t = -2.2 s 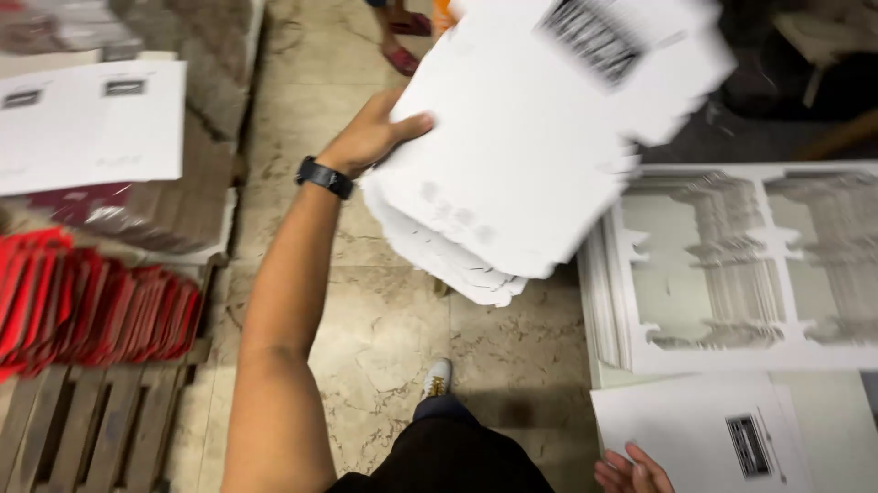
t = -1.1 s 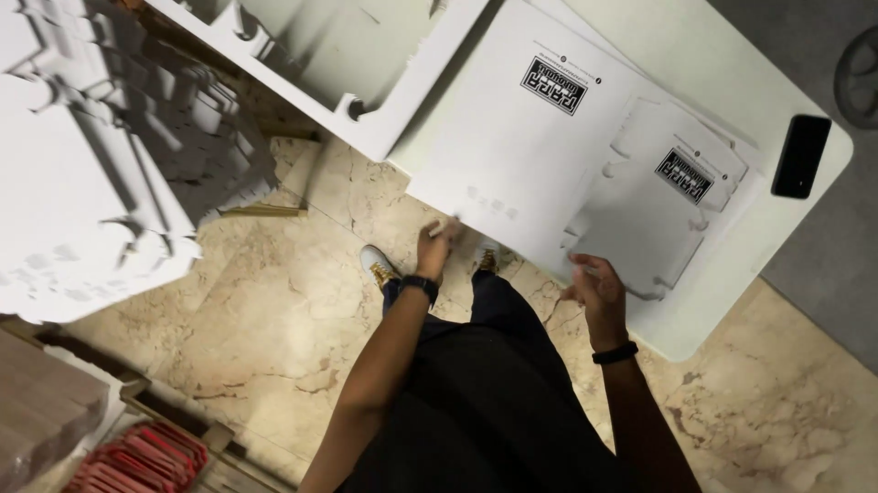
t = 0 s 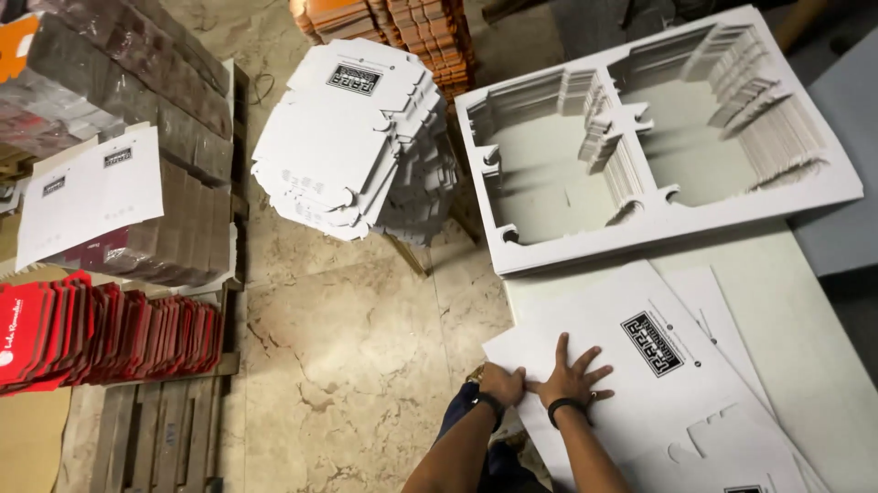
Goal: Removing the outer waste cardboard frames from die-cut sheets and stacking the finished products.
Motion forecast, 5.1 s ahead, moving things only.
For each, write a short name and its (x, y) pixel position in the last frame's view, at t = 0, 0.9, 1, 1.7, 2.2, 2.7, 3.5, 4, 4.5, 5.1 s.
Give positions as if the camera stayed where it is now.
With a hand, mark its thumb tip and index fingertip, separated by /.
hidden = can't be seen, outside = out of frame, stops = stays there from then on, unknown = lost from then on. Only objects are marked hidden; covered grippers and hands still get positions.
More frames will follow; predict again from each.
bunch of white die-cut sheets with outer frames: (652, 404) (615, 386) (607, 367) (599, 319) (642, 299) (701, 347) (709, 387) (716, 417) (745, 450) (703, 483)
left hand: (522, 371)/(497, 367) (523, 365)/(495, 361) (523, 362)/(496, 355) (515, 369)/(486, 354) (536, 330)/(525, 324) (537, 342)/(519, 336) (509, 356)/(495, 352) (537, 363)/(513, 347) (580, 432)/(629, 403) (563, 461)/(636, 447)
right hand: (522, 381)/(566, 336) (524, 377)/(568, 340) (525, 367)/(571, 341) (517, 353)/(570, 340) (544, 355)/(571, 349) (530, 340)/(539, 357) (533, 356)/(535, 364) (535, 368)/(537, 370) (556, 477)/(539, 468) (533, 477)/(522, 456)

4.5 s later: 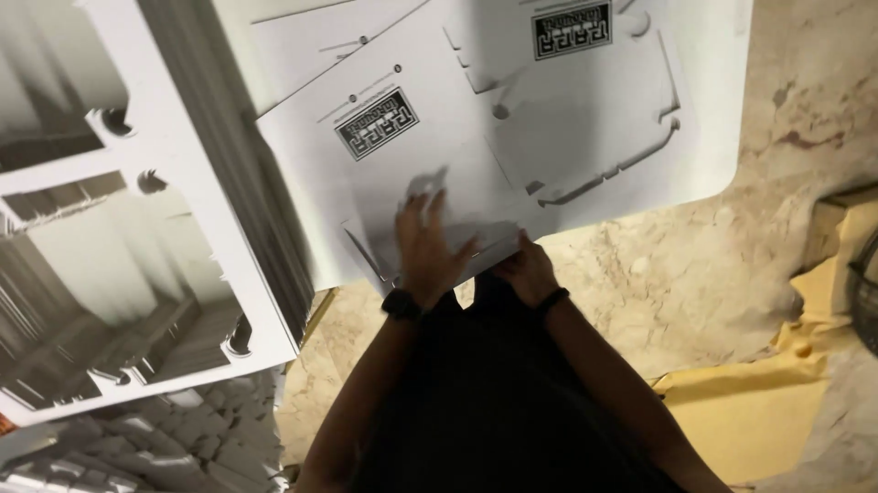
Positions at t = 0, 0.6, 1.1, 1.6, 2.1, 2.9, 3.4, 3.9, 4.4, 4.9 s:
bunch of white die-cut sheets with outer frames: (487, 123) (492, 142) (494, 135) (496, 138) (500, 135) (498, 140) (530, 130) (516, 126) (520, 129) (525, 133)
left hand: (476, 242)/(440, 187) (506, 236)/(490, 157) (509, 238)/(489, 157) (510, 240)/(487, 158) (499, 242)/(478, 160) (342, 183)/(302, 179) (359, 138)/(346, 139) (367, 143)/(339, 130) (361, 149)/(342, 159) (374, 191)/(369, 192)
right hand: (522, 231)/(513, 240) (522, 246)/(503, 247) (536, 241)/(507, 237) (534, 238)/(512, 241) (513, 231)/(526, 254) (533, 265)/(539, 277) (382, 163)/(402, 183) (366, 149)/(378, 166) (367, 121)/(383, 162) (373, 197)/(402, 213)

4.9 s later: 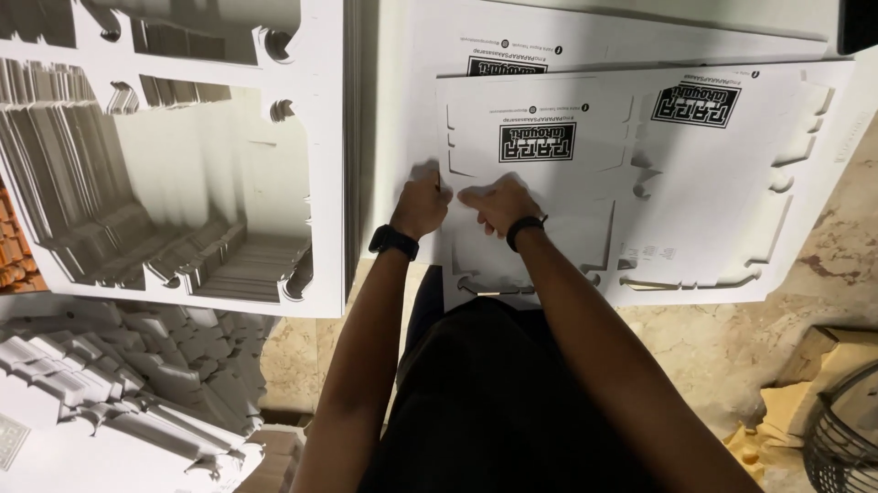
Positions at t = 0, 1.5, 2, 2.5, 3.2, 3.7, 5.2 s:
bunch of white die-cut sheets with outer frames: (620, 189) (627, 193) (629, 195) (624, 187) (620, 198) (626, 189) (629, 206)
left hand: (450, 189)/(442, 188) (458, 216)/(437, 201) (480, 213)/(467, 215) (457, 223)/(434, 203) (631, 121)/(544, 85) (641, 120)/(550, 82) (617, 136)/(535, 102)
right hand: (459, 198)/(478, 222) (472, 226)/(485, 238) (475, 217)/(485, 229) (545, 185)/(549, 182) (632, 90)/(650, 73) (634, 90)/(650, 75) (626, 136)/(640, 117)

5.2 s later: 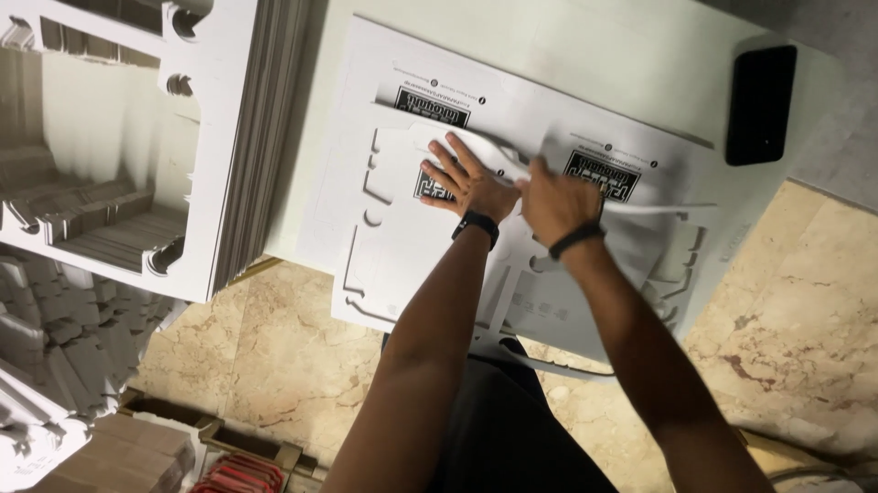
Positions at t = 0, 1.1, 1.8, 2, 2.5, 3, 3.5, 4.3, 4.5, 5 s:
bunch of white die-cut sheets with outer frames: (514, 253) (519, 246) (515, 251) (511, 250) (521, 248) (531, 254) (522, 245) (513, 252) (512, 253) (518, 276)
left hand: (519, 186)/(446, 136) (506, 240)/(462, 170) (501, 250)/(458, 174) (494, 248)/(457, 174) (494, 263)/(466, 181) (493, 269)/(476, 183) (372, 243)/(373, 185) (360, 245)/(372, 203) (351, 244)/(363, 205) (338, 300)/(355, 258)
right hand: (518, 186)/(535, 172) (531, 239)/(546, 225) (515, 240)/(528, 235) (511, 247)/(519, 245) (521, 245)/(531, 238) (523, 270)/(535, 269) (524, 262)/(535, 258) (539, 261)/(571, 236) (540, 295)/(563, 269) (420, 305)/(409, 261)

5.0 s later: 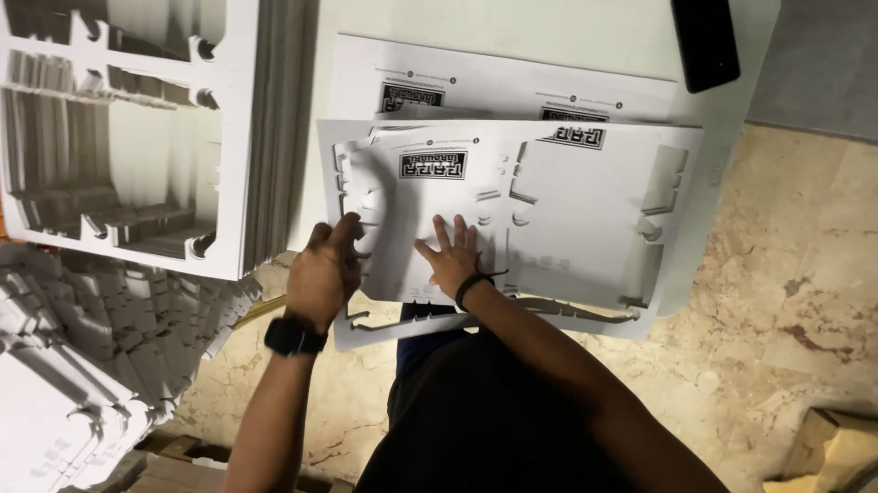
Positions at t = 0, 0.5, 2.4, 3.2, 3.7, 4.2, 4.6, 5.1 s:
bunch of white die-cut sheets with outer frames: (508, 222) (504, 225) outside (659, 455) (597, 436) (576, 315) (496, 187) (503, 196)
white box blanks with black logo: (432, 216) (429, 211) hidden (435, 237) stops
left hand: (351, 264)/(360, 225) (349, 265)/(358, 230) outside unknown
right hand: (434, 283)/(418, 244) (438, 283)/(418, 244) outside outside outside (809, 464)/outside (634, 247)/(672, 190) (637, 250)/(653, 202)

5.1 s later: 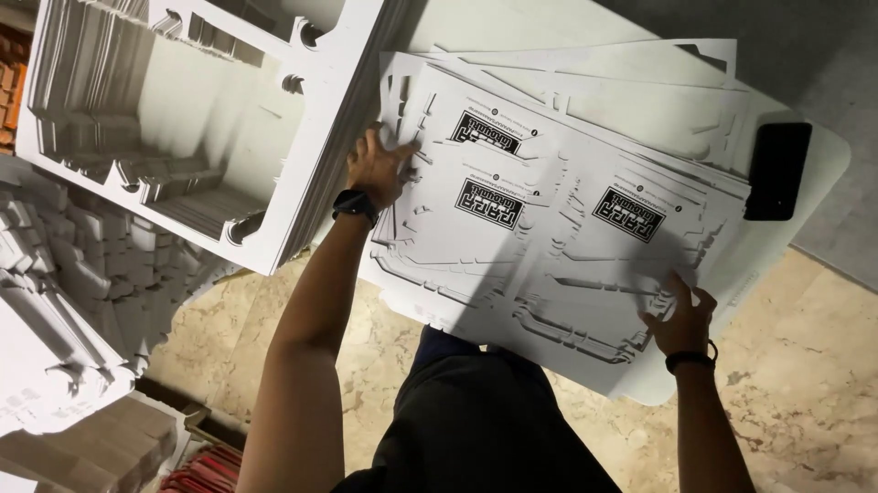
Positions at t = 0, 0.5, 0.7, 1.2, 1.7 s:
bunch of white die-cut sheets with outer frames: (538, 226) (542, 226) (543, 222) (548, 225) (579, 264)
left hand: (410, 175)/(414, 144) (398, 180)/(411, 148) (399, 179)/(414, 146) (397, 176)/(414, 144) (467, 332)/(567, 295)

